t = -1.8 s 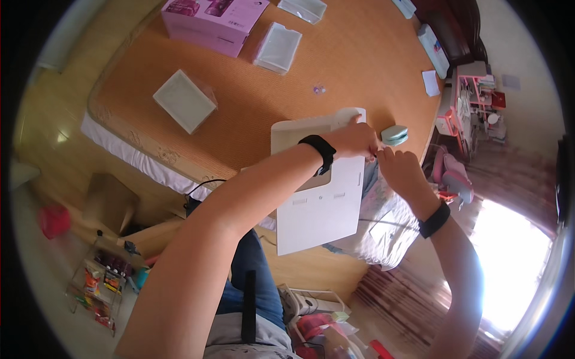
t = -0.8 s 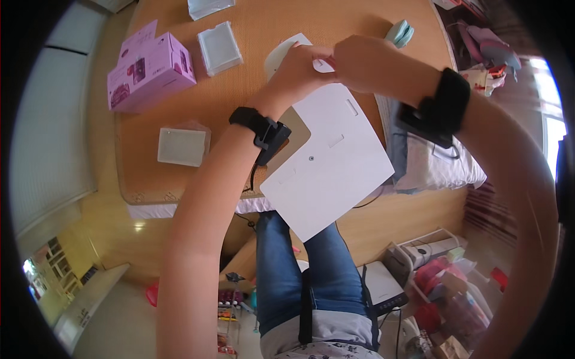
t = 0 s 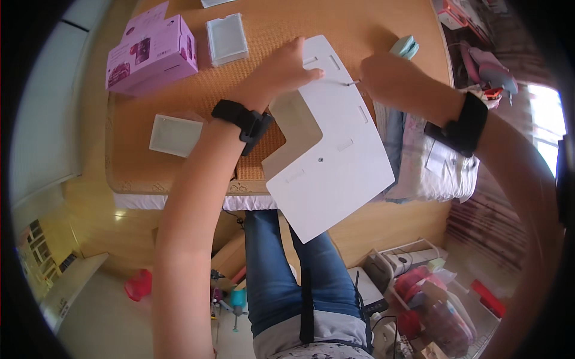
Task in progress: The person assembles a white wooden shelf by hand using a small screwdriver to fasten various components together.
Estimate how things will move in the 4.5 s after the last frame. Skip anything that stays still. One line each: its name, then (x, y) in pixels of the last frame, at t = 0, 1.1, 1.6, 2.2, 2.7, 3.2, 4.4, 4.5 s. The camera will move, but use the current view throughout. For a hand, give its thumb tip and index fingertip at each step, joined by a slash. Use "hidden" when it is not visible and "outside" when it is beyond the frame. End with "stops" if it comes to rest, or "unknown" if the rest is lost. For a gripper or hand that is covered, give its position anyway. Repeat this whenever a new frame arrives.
white wooden shelf: (328, 139) (326, 141) (336, 148) (326, 143) (330, 143) stops
small screwdriver: (355, 83) (365, 87) (376, 97) (364, 87) stops
left hand: (319, 69)/(306, 32) (325, 78)/(309, 48) (339, 82)/(321, 48) (327, 78)/(314, 49) stops
right hand: (366, 81)/(370, 82) (380, 88)/(381, 86) (394, 99)/(397, 101) (379, 93)/(384, 91) (383, 89)/(382, 87) (385, 90)/(384, 83) (381, 89)/(382, 84) (380, 89)/(380, 84)

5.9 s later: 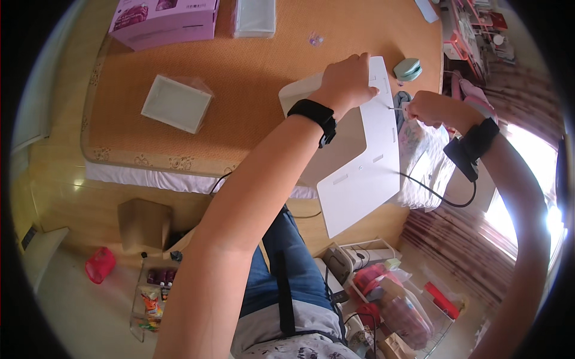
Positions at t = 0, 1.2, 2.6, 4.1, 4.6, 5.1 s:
white wooden shelf: (359, 148) (360, 146) (361, 146) (336, 150) (323, 113) (322, 113)
small screwdriver: (401, 109) (400, 108) (398, 110) (418, 117) hidden hidden
left hand: (376, 92)/(367, 60) (373, 91)/(364, 60) (374, 92)/(366, 62) (379, 90)/(373, 77) (388, 101)/(384, 89) (392, 100)/(389, 70)
right hand: (412, 116)/(421, 120) (414, 109)/(413, 105) (412, 113)/(409, 107) (422, 123)/(425, 119) (433, 124)/(435, 128) (428, 118)/(434, 132)

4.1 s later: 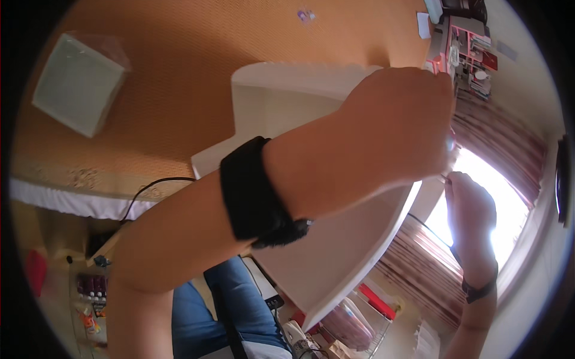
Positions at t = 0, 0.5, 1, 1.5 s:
white wooden shelf: (332, 211) (315, 134) (315, 135) (383, 211)
left hand: (432, 138)/(429, 114) (445, 165)/(442, 142) (444, 162)/(452, 113) (389, 172)/(410, 154)
right hand: (448, 187)/(454, 185) (459, 192)/(457, 196) (462, 189)/(461, 208) (444, 267)/(440, 269)

